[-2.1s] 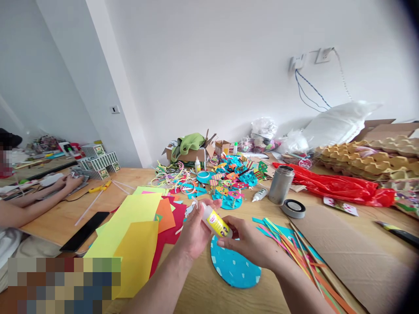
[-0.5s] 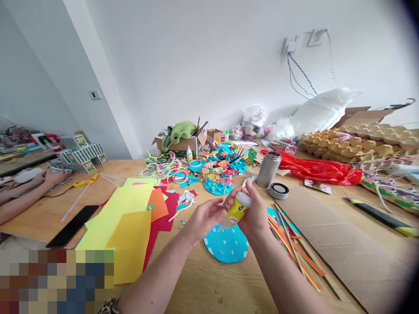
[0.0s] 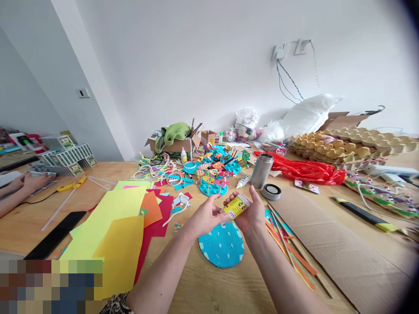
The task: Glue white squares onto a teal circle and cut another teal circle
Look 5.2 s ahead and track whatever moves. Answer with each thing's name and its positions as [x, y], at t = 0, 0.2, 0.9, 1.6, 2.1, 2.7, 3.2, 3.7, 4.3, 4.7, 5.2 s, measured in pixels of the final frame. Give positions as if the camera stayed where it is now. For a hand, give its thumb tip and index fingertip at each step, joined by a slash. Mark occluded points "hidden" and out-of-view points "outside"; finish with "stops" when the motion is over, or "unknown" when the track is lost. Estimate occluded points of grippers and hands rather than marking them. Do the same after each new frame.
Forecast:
glue bottle with yellow label: [234, 208] [228, 204] [217, 204] [214, 211] [213, 214] stops
left hand: [231, 215]/[222, 194] [223, 209]/[215, 192] [212, 195]/[212, 195] [213, 197]/[210, 196] [214, 199]/[207, 193] stops

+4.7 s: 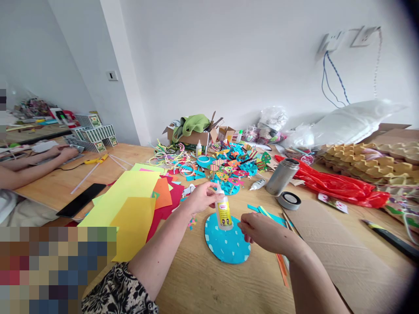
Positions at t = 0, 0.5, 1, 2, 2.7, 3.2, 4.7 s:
right hand: [241, 223]/[246, 238] [223, 229]/[230, 225] [224, 229]/[233, 229] [223, 219]/[232, 215] [222, 225]/[229, 220] [221, 224]/[231, 223] [219, 227]/[231, 224]

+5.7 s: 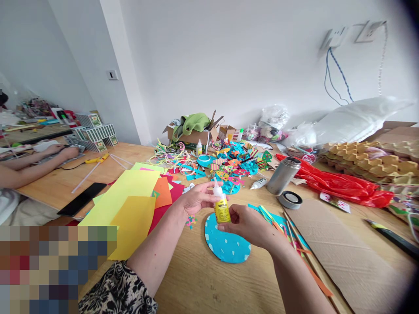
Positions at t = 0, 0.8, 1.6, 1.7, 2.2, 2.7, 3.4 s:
glue bottle with yellow label: [221, 207] [219, 205] [241, 206] [242, 201] [245, 211] [242, 215] [241, 216]
left hand: [223, 199]/[225, 185] [227, 197]/[220, 183] [234, 213]/[232, 190] [238, 216]/[237, 198] [237, 205]/[234, 210] [230, 192]/[229, 201] [242, 211]/[243, 199]
right hand: [218, 226]/[230, 224] [216, 225]/[221, 223] [237, 204]/[242, 206] [235, 200]/[241, 203] [264, 185]/[247, 198] [262, 189]/[242, 208] [259, 190]/[241, 208]

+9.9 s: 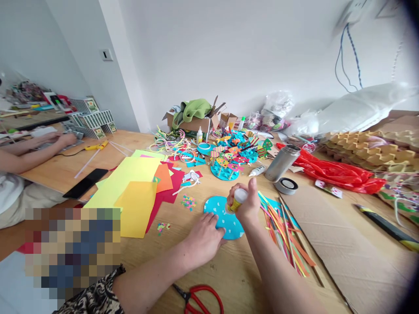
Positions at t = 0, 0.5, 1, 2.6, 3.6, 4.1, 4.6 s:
glue bottle with yellow label: [238, 200] [230, 203] [240, 200] [224, 216] [193, 184] [195, 173] [198, 175]
red-handled scissors: [198, 299] [198, 299] [198, 299] [198, 299] [197, 311] [193, 302] [201, 303]
left hand: [226, 241]/[223, 234] [227, 242]/[223, 233] [226, 242]/[223, 232] [226, 228]/[226, 199] [204, 180]/[202, 175] [203, 163]/[203, 166] [205, 161]/[202, 165]
right hand: [253, 178]/[233, 195] [246, 180]/[227, 198] [254, 179]/[235, 196] [238, 212]/[227, 203] [201, 311]/[200, 306] [194, 300]/[198, 303] [219, 282]/[216, 284]

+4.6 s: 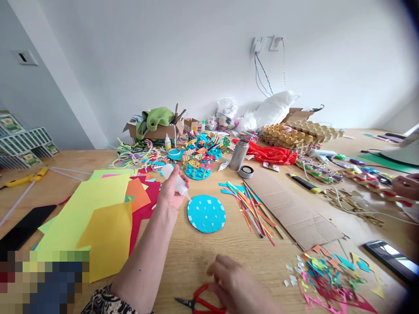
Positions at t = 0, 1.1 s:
right hand: [214, 274]/[212, 277] [205, 292]/[206, 298]

